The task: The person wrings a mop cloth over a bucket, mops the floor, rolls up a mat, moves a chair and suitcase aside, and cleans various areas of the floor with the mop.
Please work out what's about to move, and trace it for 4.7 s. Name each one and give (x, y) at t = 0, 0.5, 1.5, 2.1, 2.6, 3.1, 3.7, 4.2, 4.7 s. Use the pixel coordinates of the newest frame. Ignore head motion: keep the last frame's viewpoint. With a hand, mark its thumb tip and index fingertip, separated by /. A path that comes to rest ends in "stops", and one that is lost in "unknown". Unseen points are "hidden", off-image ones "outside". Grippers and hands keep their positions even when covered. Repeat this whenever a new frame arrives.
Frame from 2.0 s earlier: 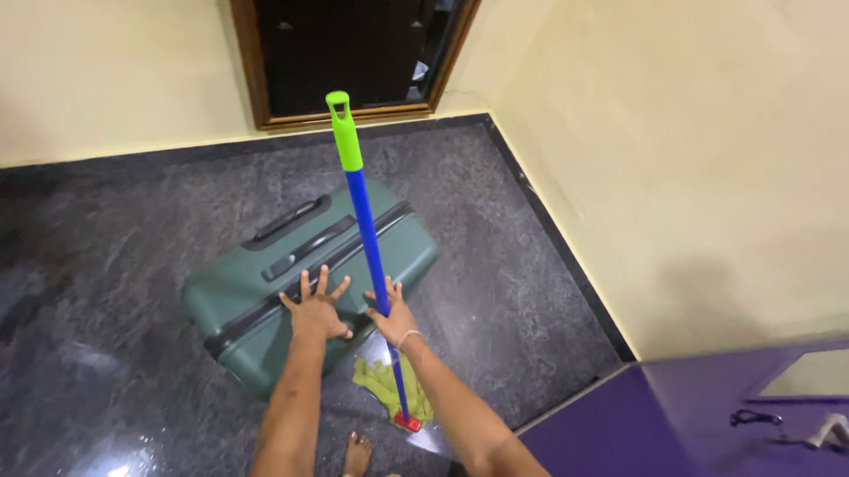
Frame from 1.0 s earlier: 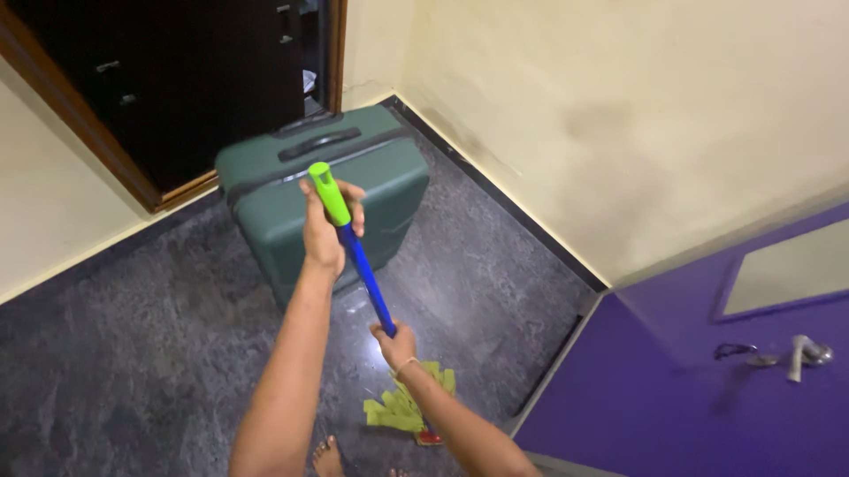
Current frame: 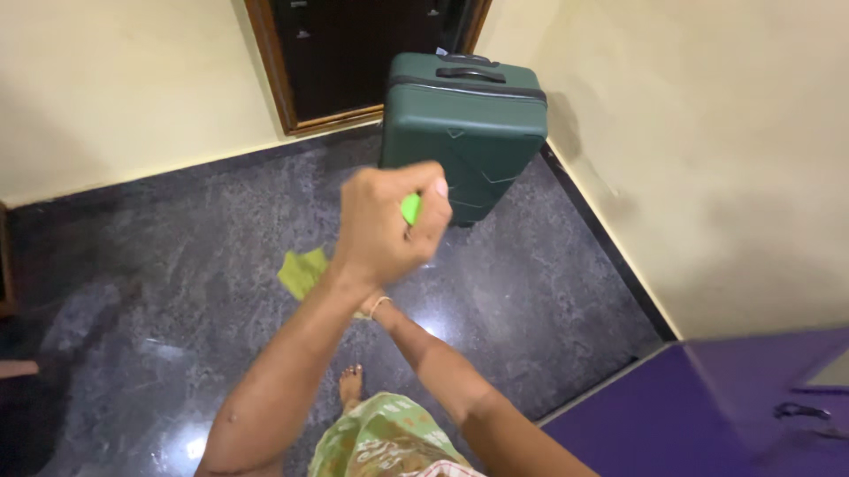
mop with blue handle and green head: (361, 285) (458, 323) outside (81, 370) (127, 320) outside outside (97, 275) outside
left hand: (446, 186)/(431, 209) (498, 269)/(481, 295) outside outside outside outside outside outside outside
right hand: (324, 272)/(330, 271) (446, 306)/(454, 306) (43, 460)/(55, 422) (174, 334)/(170, 334) (200, 320)/(217, 318) outside outside (168, 273)/(184, 268) outside

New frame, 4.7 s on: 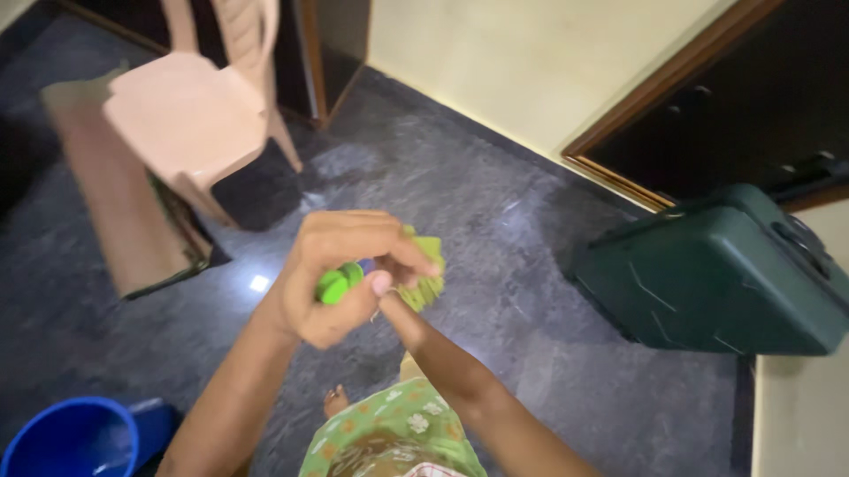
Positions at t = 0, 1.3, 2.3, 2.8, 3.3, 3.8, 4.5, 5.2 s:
mop with blue handle and green head: (371, 269) (483, 458) outside outside outside outside outside outside
left hand: (383, 285)/(418, 269) outside outside outside outside unknown
right hand: (398, 280)/(413, 257) (463, 398)/(467, 393) outside outside outside outside outside outside

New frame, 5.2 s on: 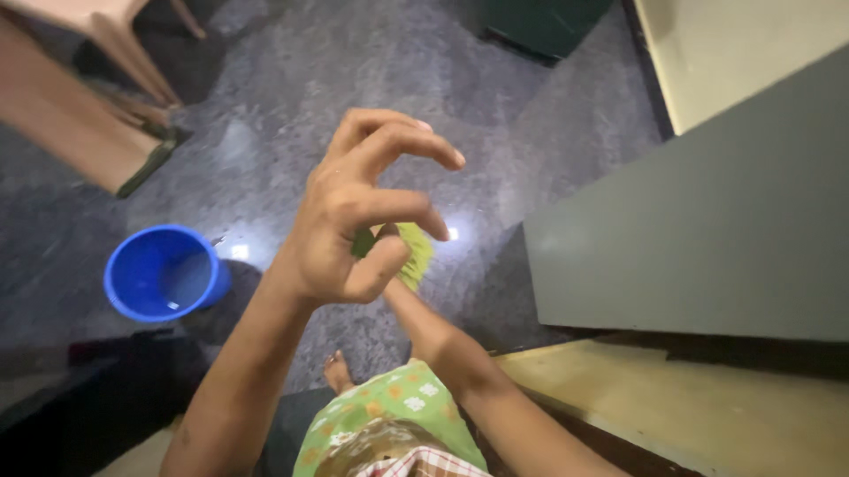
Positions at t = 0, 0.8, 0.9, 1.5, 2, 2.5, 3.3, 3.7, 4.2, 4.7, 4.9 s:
mop with blue handle and green head: (387, 238) (427, 291) (454, 288) (360, 318) (227, 272) (213, 210) (111, 161) outside outside outside outside
left hand: (391, 263)/(431, 235) (424, 273)/(458, 257) (442, 270)/(475, 255) (318, 396)/(401, 349) (127, 302)/(164, 262) (63, 186)/(129, 151) outside outside outside outside outside
right hand: (343, 241)/(349, 244) (404, 286)/(417, 284) (435, 282)/(444, 284) (347, 299)/(356, 311) (224, 262)/(238, 266) (206, 243)/(219, 244) (150, 199)/(171, 205) (30, 177)/(51, 184) outside outside outside

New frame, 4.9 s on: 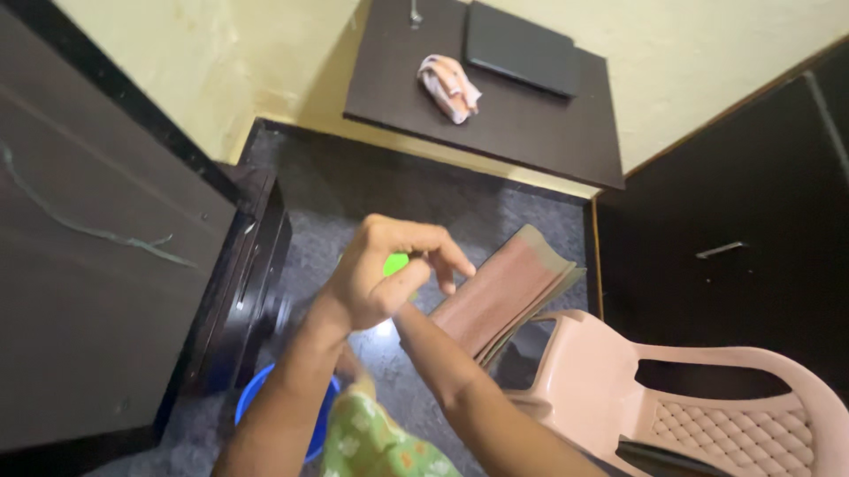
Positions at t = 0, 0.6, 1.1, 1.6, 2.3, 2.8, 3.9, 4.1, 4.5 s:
mop with blue handle and green head: (393, 266) (403, 266) (345, 286) (213, 439) outside outside outside outside outside
left hand: (423, 269)/(457, 271) (495, 269)/(524, 276) (410, 343)/(432, 352) outside outside outside outside outside outside
right hand: (421, 269)/(437, 272) (432, 277)/(447, 272) (375, 291)/(384, 282) (253, 390)/(259, 371) outside/(363, 468) outside outside/(28, 433) outside outside

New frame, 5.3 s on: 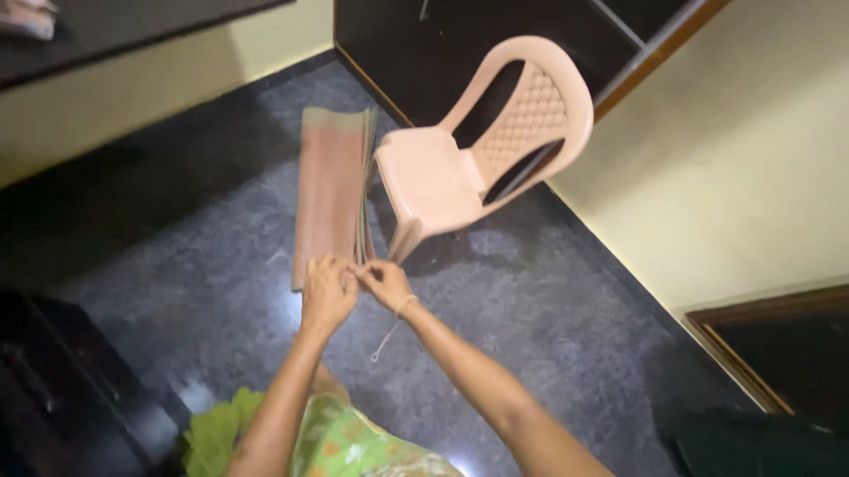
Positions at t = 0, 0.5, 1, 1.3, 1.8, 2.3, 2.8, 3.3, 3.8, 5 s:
folded pink woven mat: (334, 199) (334, 199) (334, 199) (336, 204) (336, 208) (335, 194) (396, 113) (438, 156) stops
left hand: (350, 272)/(352, 263) (332, 223)/(334, 212) (325, 216)/(319, 203) (317, 228)/(300, 214) (319, 235)/(299, 232) (337, 201)/(322, 193) (418, 138)/(402, 131) (430, 214)/(422, 203) (415, 153)/(420, 147) outside/(282, 468)
right hand: (358, 273)/(361, 277) (362, 220)/(362, 224) (365, 213)/(378, 203) (356, 220)/(363, 214) (362, 223)/(367, 217) (342, 196)/(342, 189) (423, 135)/(423, 118) (432, 224)/(435, 214) (422, 156)/(417, 153) (287, 450)/(266, 455)

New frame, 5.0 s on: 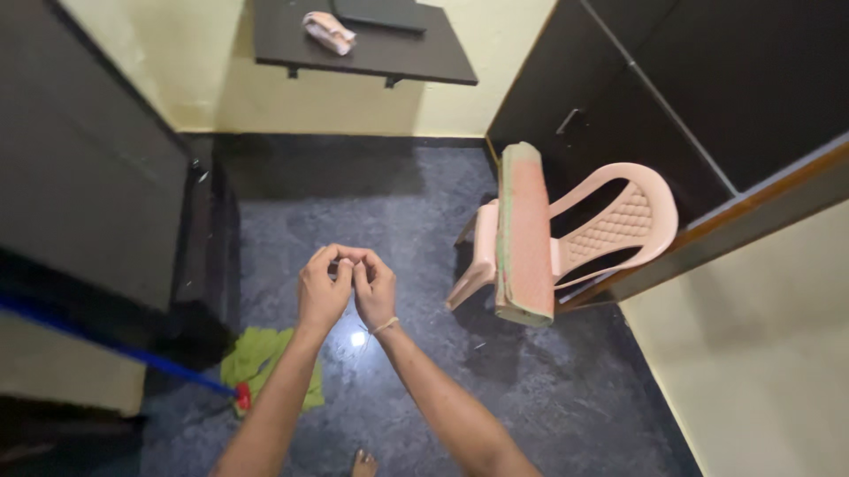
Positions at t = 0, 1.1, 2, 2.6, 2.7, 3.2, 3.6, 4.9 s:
mop with blue handle and green head: (86, 334) (86, 334) outside (305, 454) (321, 463) (340, 471) (159, 420) outside
left hand: (346, 258)/(352, 254) outside outside (189, 469)/outside (223, 469)/outside outside outside outside
right hand: (355, 258)/(343, 253) (16, 316)/(59, 269) (65, 401)/(85, 384) (327, 422)/(341, 416) (342, 432)/(355, 424) (342, 416)/(354, 413) (212, 388)/(227, 376) outside

